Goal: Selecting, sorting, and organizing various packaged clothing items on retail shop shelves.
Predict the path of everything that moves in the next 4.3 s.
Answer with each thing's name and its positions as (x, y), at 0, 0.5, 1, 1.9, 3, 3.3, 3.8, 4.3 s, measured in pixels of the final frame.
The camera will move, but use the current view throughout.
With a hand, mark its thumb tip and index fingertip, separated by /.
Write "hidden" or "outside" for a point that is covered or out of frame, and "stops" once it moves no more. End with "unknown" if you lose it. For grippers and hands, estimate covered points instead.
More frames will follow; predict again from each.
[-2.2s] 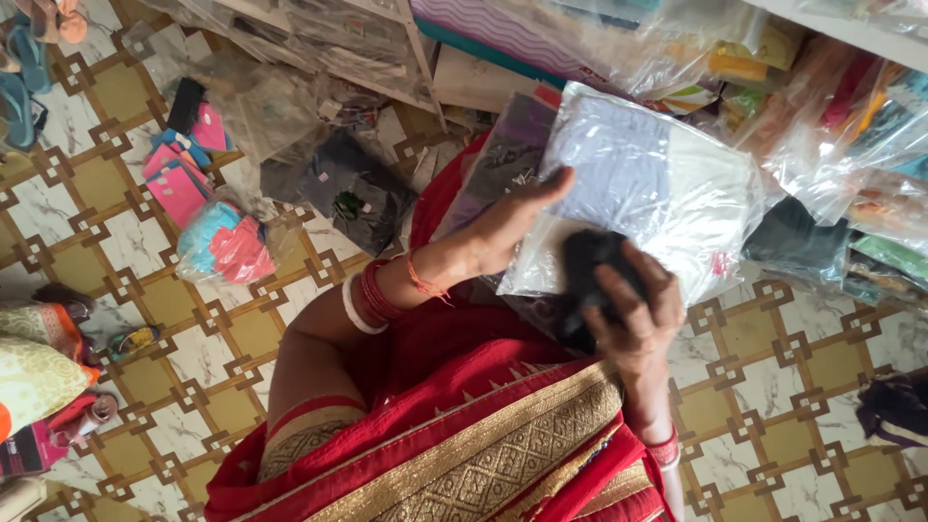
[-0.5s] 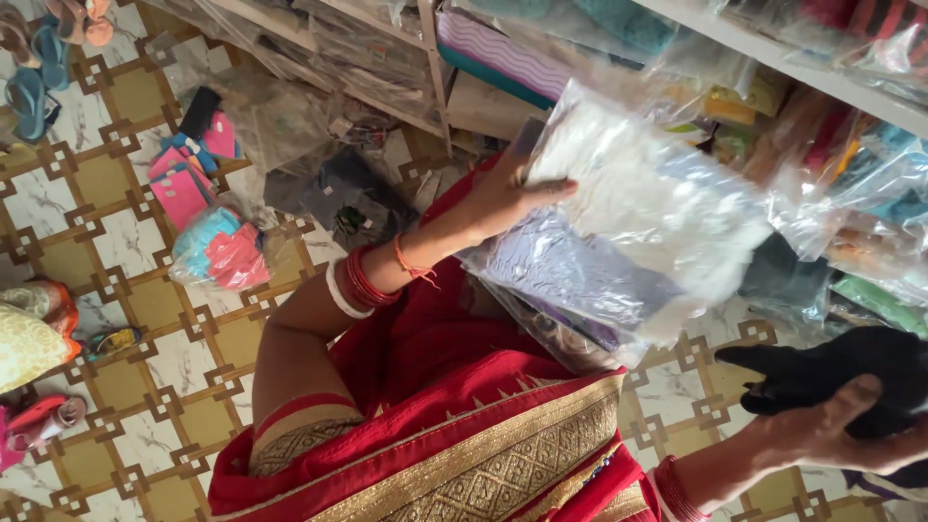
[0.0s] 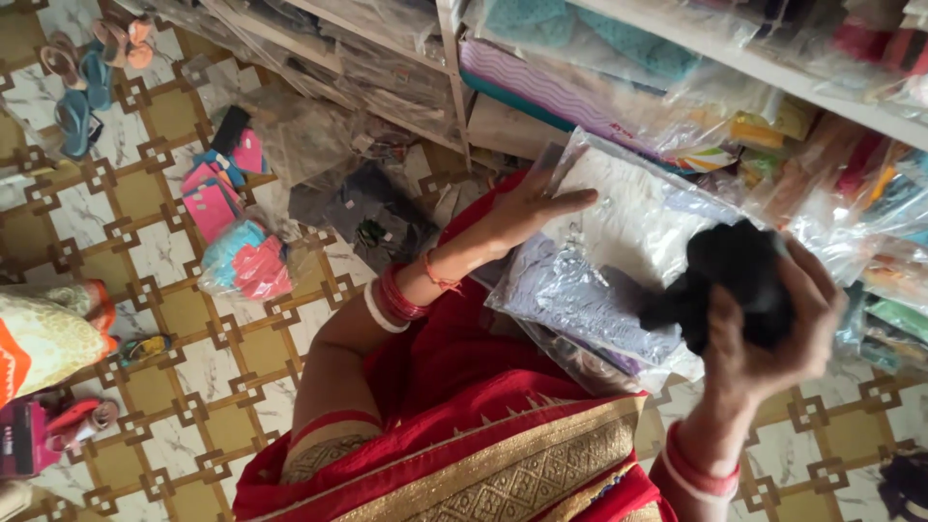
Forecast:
black dusting cloth: (729, 283) (646, 231) (664, 254) (703, 239) (720, 295) (616, 278) (634, 303) (703, 319)
white and lavender garment packet: (612, 254) (620, 265) (623, 274) (624, 259) (646, 251) (666, 246) (658, 228) (651, 242)
left hand: (581, 197)/(562, 141) (579, 210)/(584, 177) (612, 224)/(618, 175) (602, 204)/(612, 160) (591, 179)/(603, 168) (605, 189)/(618, 180) (604, 164)/(617, 143) (653, 145)/(679, 73)
right hand: (730, 289)/(798, 260) (649, 234)/(668, 183) (658, 247)/(685, 211) (722, 239)/(740, 203) (729, 290)/(761, 264) (616, 278)/(639, 236) (650, 309)/(673, 272) (717, 310)/(758, 287)

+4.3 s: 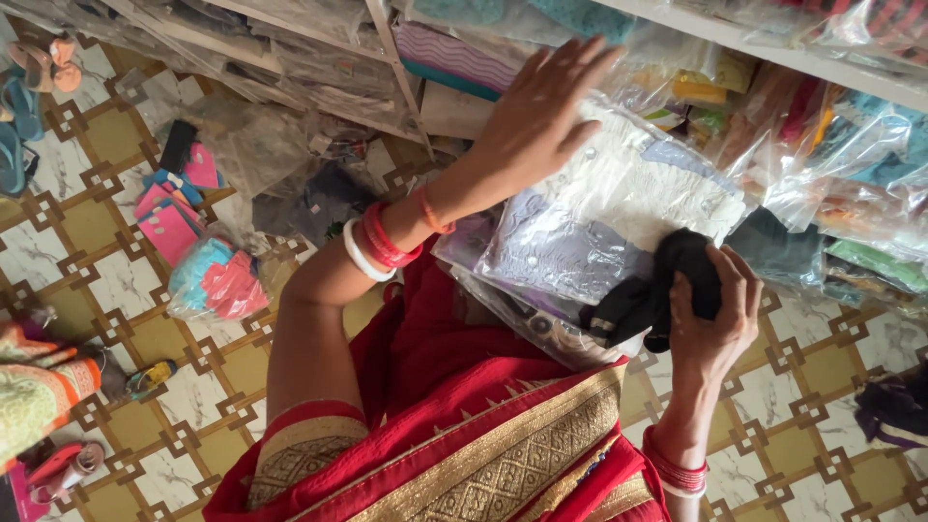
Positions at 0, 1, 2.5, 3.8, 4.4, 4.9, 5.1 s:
black dusting cloth: (667, 287) (688, 222) (709, 237) (714, 261) (704, 269) (738, 278) (737, 303)
white and lavender garment packet: (609, 218) (596, 211) (603, 207) (597, 218) (589, 205) (572, 235) (591, 223)
left hand: (598, 120)/(612, 45) (685, 157)/(679, 147) (701, 134)/(695, 128) (693, 160)/(702, 124) (678, 129)/(666, 99) (601, 182)/(626, 152) (602, 167)/(638, 116)
right hand: (679, 276)/(714, 249) (701, 217)/(724, 177) (725, 231)/(759, 200) (721, 270)/(749, 234) (709, 275)/(730, 238) (746, 291)/(776, 255) (744, 293)/(775, 264)

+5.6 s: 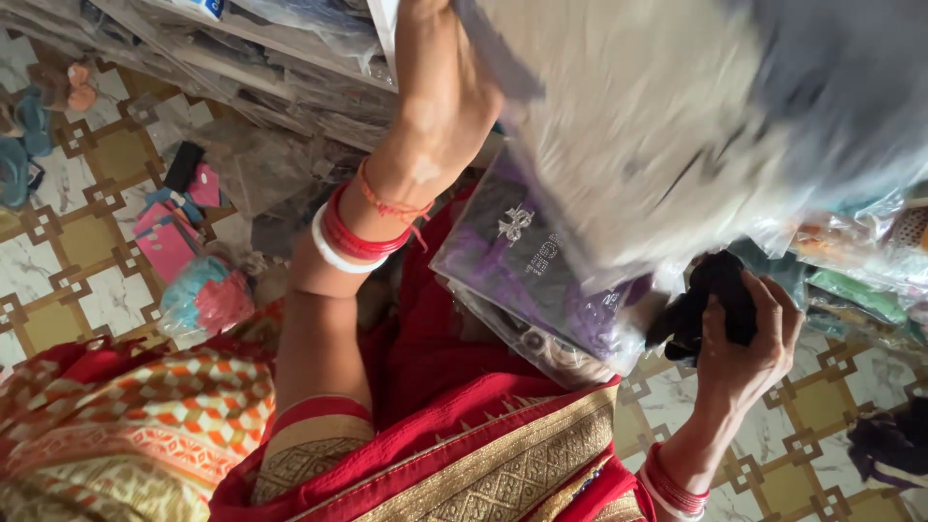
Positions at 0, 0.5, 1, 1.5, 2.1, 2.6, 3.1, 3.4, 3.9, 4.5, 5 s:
black dusting cloth: (708, 300) (703, 295) (710, 290) (624, 265) (611, 256) (605, 270) (608, 273) (575, 249) (654, 237) (643, 226) (587, 269)
purple and black Angel garment packet: (542, 261) (542, 261) (542, 261) (550, 257) (535, 258) (518, 259) (520, 261) (536, 272) (572, 244) (569, 250) (594, 257)
left hand: (464, 11)/outside outside (564, 30)/outside (579, 195)/(591, 169) (563, 210)/(573, 171) (495, 172)/(470, 157) (513, 181)/(499, 166) (545, 211)/(555, 168) (562, 172)/(581, 156) (559, 173)/(597, 145) (560, 170)/(595, 144)
right hand: (717, 307)/(745, 283) (709, 295)/(738, 271) (713, 288)/(752, 273) (624, 266)/(650, 233) (610, 263)/(635, 225) (606, 275)/(630, 239) (606, 275)/(630, 238) (584, 264)/(604, 224) (670, 229)/(701, 197) (658, 214)/(690, 180) (589, 270)/(610, 237)

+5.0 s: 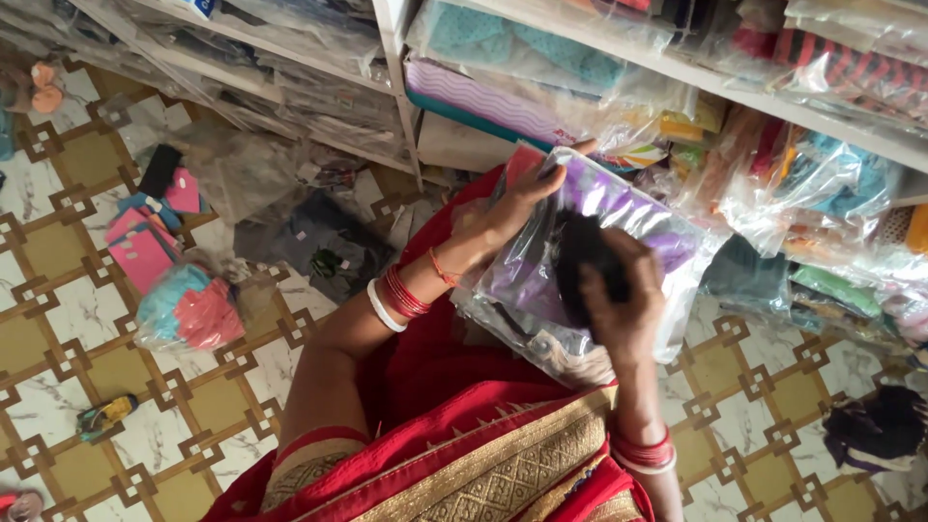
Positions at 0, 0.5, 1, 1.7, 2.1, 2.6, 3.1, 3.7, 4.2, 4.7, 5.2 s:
black dusting cloth: (586, 267) (625, 298) (571, 266) (672, 240) (653, 228) (653, 238) (538, 250) (553, 230) (534, 242) (497, 272) (500, 282)
purple and black Angel garment packet: (597, 254) (588, 244) (599, 248) (590, 246) (586, 243) (585, 259) (580, 296) (601, 275) (591, 279) stops
left hand: (560, 169)/(592, 145) (545, 161)/(571, 137) (544, 178)/(577, 155) (540, 171)/(571, 156) (541, 172)/(573, 159) (538, 177)/(556, 166) (515, 193)/(528, 197) (523, 176)/(522, 181) (523, 181)/(522, 180) (531, 174)/(522, 172) (527, 170)/(518, 169)
right hand: (587, 268)/(609, 236) (630, 296)/(651, 265) (578, 274)/(595, 237) (689, 223)/(712, 192) (669, 212)/(686, 180) (673, 224)/(694, 191) (547, 254)/(549, 207) (555, 222)/(558, 173) (536, 247)/(531, 198) (505, 285)/(494, 237) (504, 290)/(499, 245)

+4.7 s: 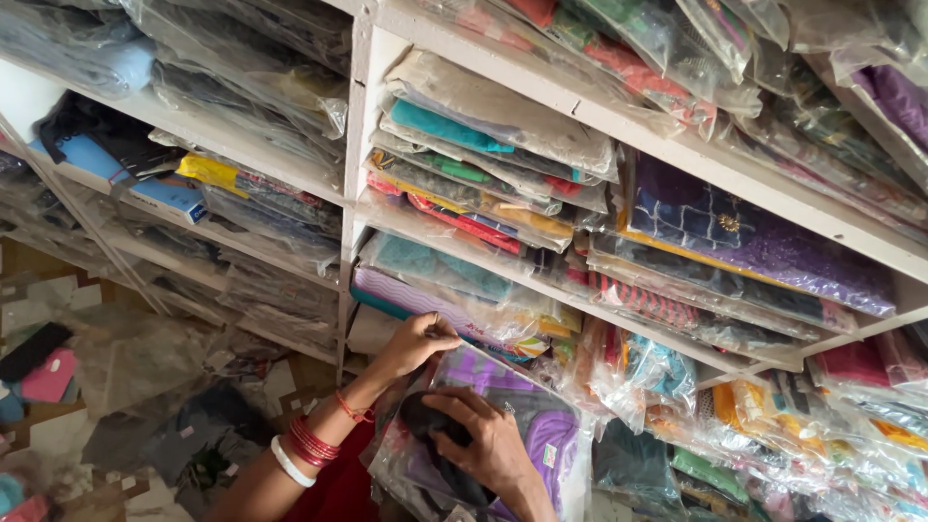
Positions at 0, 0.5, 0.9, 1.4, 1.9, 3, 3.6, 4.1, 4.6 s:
black dusting cloth: (432, 426) (434, 435) (430, 441) (454, 440) (438, 461) (460, 439) (549, 432) (546, 450) (547, 444)
purple and black Angel garment packet: (500, 428) (503, 431) (497, 426) (514, 419) (513, 420) (515, 396) (498, 371) (494, 413) (489, 410)
left hand: (458, 342)/(451, 340) (455, 339)/(448, 338) (453, 341)/(445, 340) (453, 394)/(463, 399) (454, 393)/(464, 375) (462, 389)/(470, 395) (450, 374)/(458, 343) (484, 324)/(480, 340) (533, 372)/(531, 342)
right hand: (439, 438)/(431, 396) (437, 443)/(435, 403) (437, 455)/(434, 415) (457, 441)/(463, 402) (444, 486)/(441, 446) (470, 468)/(474, 430) (559, 422)/(577, 398) (554, 443)/(569, 413) (555, 432)/(571, 405)

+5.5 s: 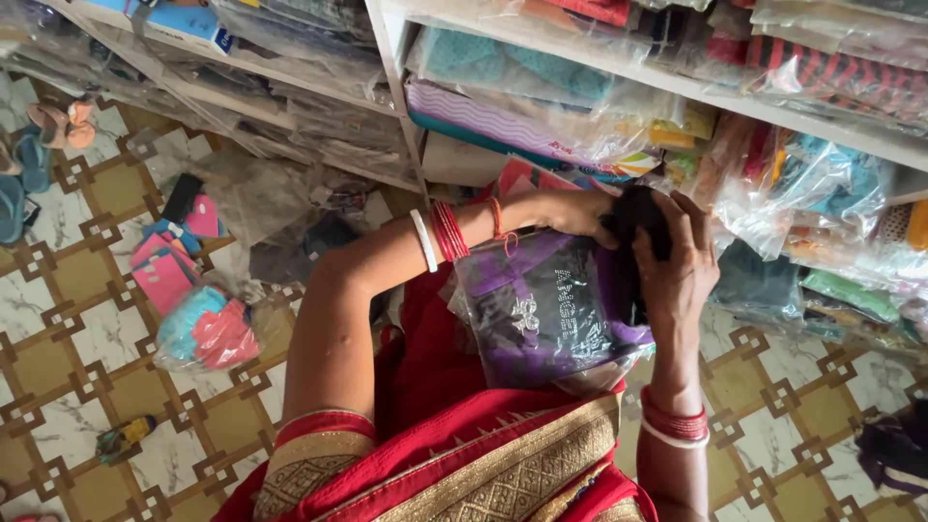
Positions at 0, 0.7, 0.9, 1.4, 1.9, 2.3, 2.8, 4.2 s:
black dusting cloth: (638, 244) (765, 324) (777, 326) (747, 291) (621, 260) (602, 282) (590, 240) (579, 176)
purple and black Angel garment packet: (558, 302) (665, 211) (753, 222) (582, 241) (563, 234) (568, 230) (560, 257) (559, 257)
left hand: (607, 247)/(617, 235) (688, 189)/(720, 130) (708, 218)/(794, 190) (572, 332)/(612, 332) (562, 354)/(593, 353) (559, 369)/(592, 355) (489, 194)/(476, 151) (493, 214)/(495, 174)
right hand: (638, 231)/(660, 194) (779, 331)/(810, 310) (788, 334)/(832, 308) (766, 283)/(821, 260) (631, 248)/(649, 212) (610, 275)/(628, 240) (596, 226)/(613, 187) (584, 164)/(576, 126)

